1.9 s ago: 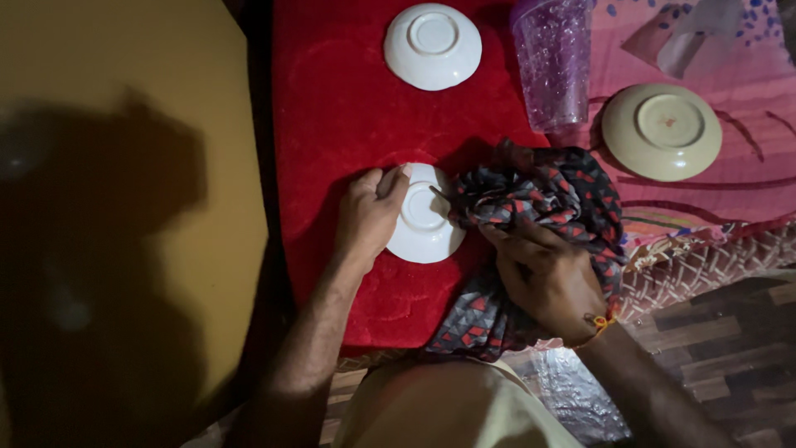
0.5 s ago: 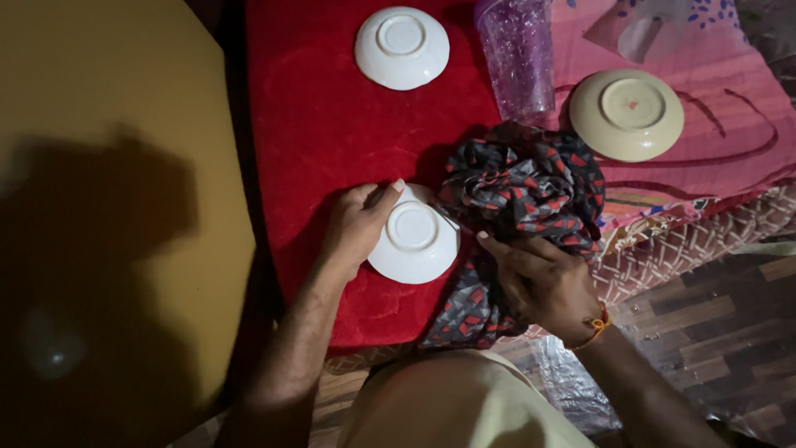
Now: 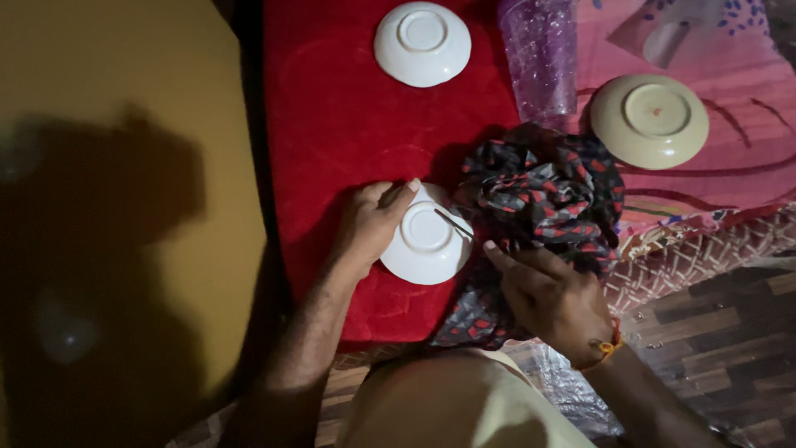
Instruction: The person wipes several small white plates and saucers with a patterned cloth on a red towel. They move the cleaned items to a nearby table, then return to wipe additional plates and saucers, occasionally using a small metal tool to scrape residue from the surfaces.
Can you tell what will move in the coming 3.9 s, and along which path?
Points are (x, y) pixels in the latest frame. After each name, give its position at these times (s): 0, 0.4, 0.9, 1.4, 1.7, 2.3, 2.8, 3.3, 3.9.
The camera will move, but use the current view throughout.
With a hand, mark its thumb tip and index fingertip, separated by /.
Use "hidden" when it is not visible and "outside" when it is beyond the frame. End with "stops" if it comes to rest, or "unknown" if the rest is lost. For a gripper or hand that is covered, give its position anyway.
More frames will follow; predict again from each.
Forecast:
small white saucer: (425, 234) (427, 233) (414, 223) (394, 236) (397, 240) stops
thin metal tool with dark red handle: (479, 241) (481, 244) (468, 246) (433, 259) (424, 259) (420, 254) (419, 256) (419, 257) (429, 245)
left hand: (415, 183)/(416, 206) (418, 184)/(415, 208) (383, 186)/(390, 200) (356, 212)/(370, 205) (357, 216)/(367, 203) (357, 216)/(367, 206) (357, 216)/(366, 208) (356, 217)/(366, 209) (353, 225)/(365, 212)
right hand: (507, 277)/(491, 247) (506, 284)/(490, 251) (493, 280)/(480, 245) (468, 299)/(444, 267) (456, 298)/(432, 264) (451, 286)/(426, 254) (448, 293)/(426, 260) (442, 294)/(425, 262) (445, 276)/(433, 241)

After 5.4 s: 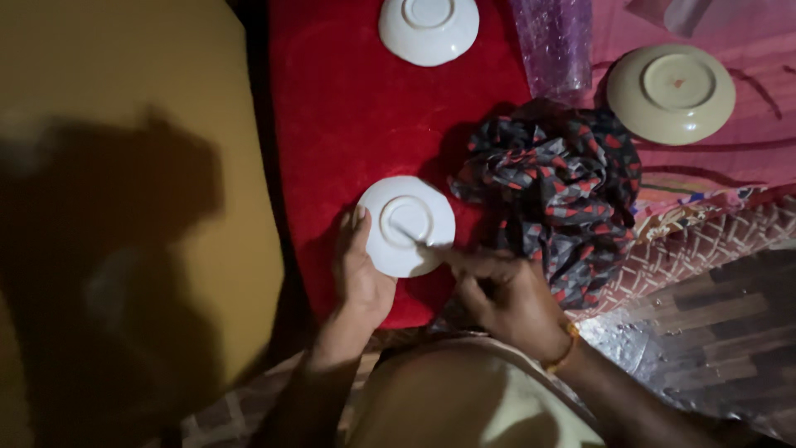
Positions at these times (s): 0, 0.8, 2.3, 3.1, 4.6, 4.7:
small white saucer: (405, 227) (407, 224) (433, 192) (409, 194) (451, 185) (431, 185)
dark cloth with red and grey pattern: (553, 199) (553, 199) (553, 199) (553, 199) (548, 208) (545, 214)
thin metal tool with dark red handle: (434, 253) (447, 224) (533, 174) (524, 226) outside outside
left hand: (359, 212)/(374, 198) (361, 222)/(367, 206) (361, 170)/(373, 154) (289, 167)/(412, 67) (375, 160)/(440, 109) (353, 161)/(415, 105)
right hand: (464, 274)/(444, 249) (477, 266)/(464, 231) (499, 217)/(483, 213) (557, 257)/(533, 223) (552, 191)/(550, 135) (567, 165)/(560, 132)

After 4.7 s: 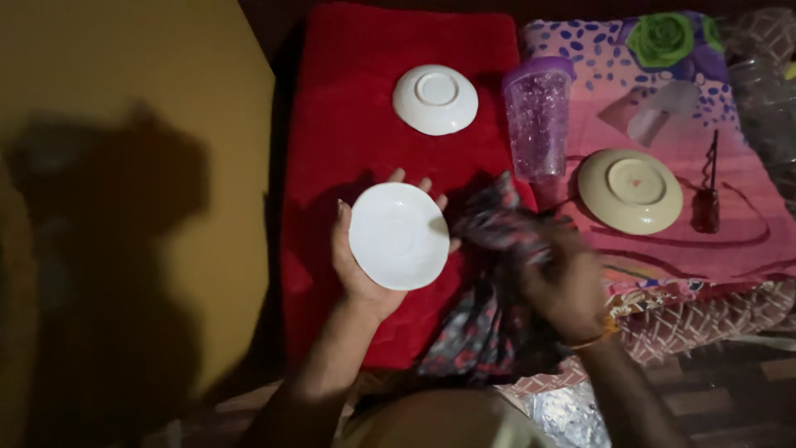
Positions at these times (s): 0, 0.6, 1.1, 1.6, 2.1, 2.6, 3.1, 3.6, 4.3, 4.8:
small white saucer: (399, 236) (378, 221) (385, 210) (385, 213) (385, 215) (384, 217) (383, 219) (373, 216) (412, 223) hidden
dark cloth with red and grey pattern: (498, 284) (415, 261) (428, 251) (418, 257) (417, 260) (416, 262) (420, 278) (427, 269) (461, 275) (436, 288)
left hand: (337, 202)/(401, 168) (322, 198)/(381, 173) (330, 206)/(392, 192) (337, 222)/(389, 205) (338, 233)/(390, 216) (333, 248)/(383, 232) (329, 260)/(379, 244) (332, 221)/(380, 207) (387, 188)/(384, 220) (403, 206)/(407, 230)
right hand: (518, 245)/(517, 216) (359, 281)/(338, 216) (379, 258)/(355, 200) (368, 258)/(353, 193) (360, 259)/(350, 196) (362, 263)/(348, 208) (368, 287)/(357, 241) (382, 262)/(384, 217) (485, 246)/(482, 230) (450, 202)/(454, 223)

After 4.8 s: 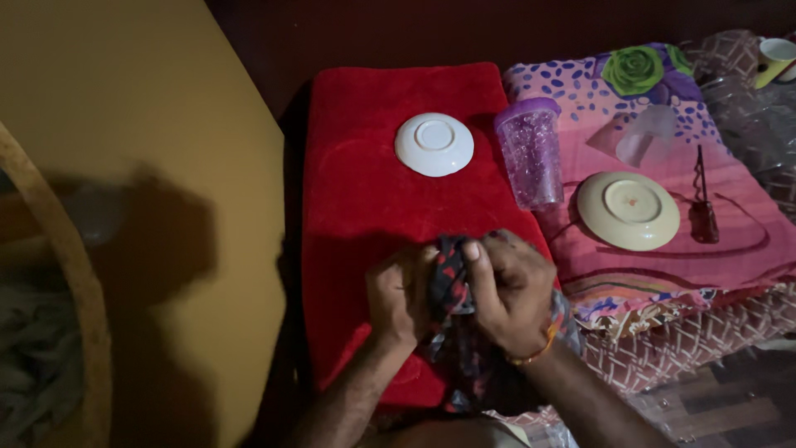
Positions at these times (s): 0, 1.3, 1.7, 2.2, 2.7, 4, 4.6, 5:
small white saucer: hidden (519, 266) (486, 261) (470, 270) (456, 279) (487, 254) (477, 262) (478, 236)
dark cloth with red and grey pattern: (473, 324) (535, 320) (514, 322) (491, 348) (477, 326) (522, 301) (515, 309) (504, 294)
left hand: (431, 251)/(435, 272) (470, 243)/(471, 262) (423, 238)/(452, 236) (442, 227)/(444, 260) (423, 231)/(442, 239) (457, 203)/(455, 234) (461, 203)/(448, 235) (427, 196)/(447, 222)
right hand: (475, 242)/(479, 260) (566, 230)/(563, 256) (550, 255)/(533, 265) (467, 270)/(502, 287) (490, 241)/(489, 258) (496, 210)/(502, 230) (489, 219)/(496, 237) (531, 192)/(513, 215)

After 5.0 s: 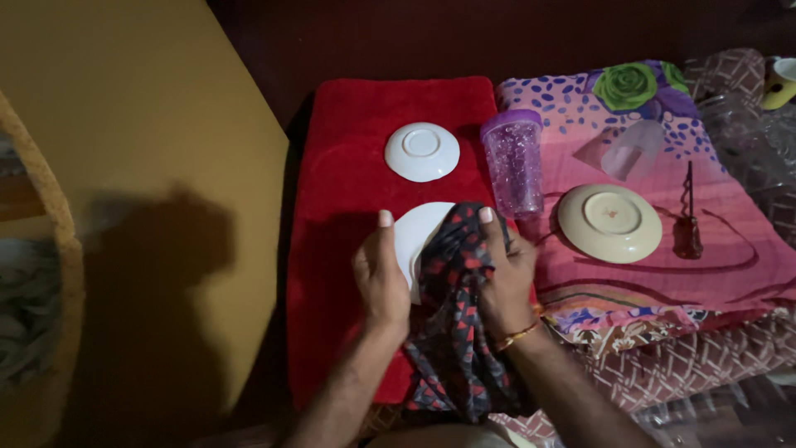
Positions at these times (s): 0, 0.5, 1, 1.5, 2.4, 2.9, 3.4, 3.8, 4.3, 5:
small white saucer: (435, 253) (425, 257) (420, 252) (432, 250) (412, 260) (415, 279) (398, 271) (383, 263) (358, 243) (365, 262)
dark cloth with red and grey pattern: (460, 311) (453, 314) (456, 312) (458, 307) (469, 315) (460, 316) (439, 313) (432, 317) (437, 339) (418, 322)
left hand: (383, 212)/(406, 238) (358, 222)/(391, 231) (356, 224)/(394, 233) (387, 224)/(410, 229) (372, 252)/(387, 231) (375, 270)/(382, 248) (367, 271)/(391, 254) (346, 258)/(372, 239) (307, 246)/(328, 227) (340, 270)/(376, 253)
right hand: (490, 212)/(473, 234) (489, 229)/(469, 246) (480, 213)/(471, 244) (476, 215)/(471, 218) (442, 266)/(438, 216) (431, 245)/(418, 207) (379, 302)/(367, 236) (397, 266)/(427, 213) (419, 341)/(414, 311) (379, 284)/(365, 236)

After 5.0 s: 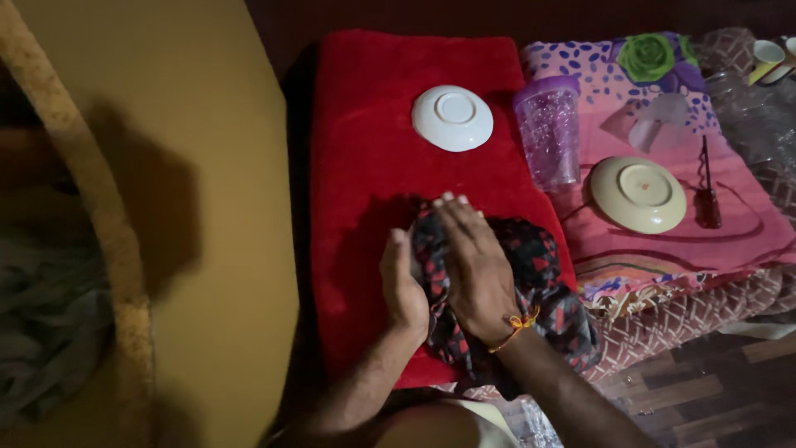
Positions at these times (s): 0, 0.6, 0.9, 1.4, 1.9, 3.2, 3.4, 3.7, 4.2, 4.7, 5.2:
small white saucer: (420, 231) (426, 247) (422, 246) (424, 255) (411, 247) (421, 251) (421, 255) (451, 214) (442, 227) stops
dark cloth with red and grey pattern: (504, 292) (499, 296) (499, 298) (480, 287) (466, 273) (477, 282) (487, 299) (527, 288) (514, 277) (492, 272) (494, 272)
left hand: (394, 240)/(423, 220) (344, 247)/(396, 220) (358, 238)/(400, 218) (373, 241)/(404, 230) (346, 241)/(382, 231) (367, 250)/(404, 232) (390, 245)/(400, 229) (457, 241)/(456, 199) (441, 256)/(410, 206) (439, 293)/(421, 218) (407, 222)/(399, 243)
right hand: (450, 254)/(438, 203) (468, 328)/(435, 303) (476, 283)/(470, 258) (429, 235)/(414, 202) (411, 223)/(406, 205) (431, 220)/(422, 196) (473, 261)/(463, 225) (561, 232)/(549, 220) (523, 198)/(530, 180) (480, 209)/(472, 182) (458, 237)/(466, 191)

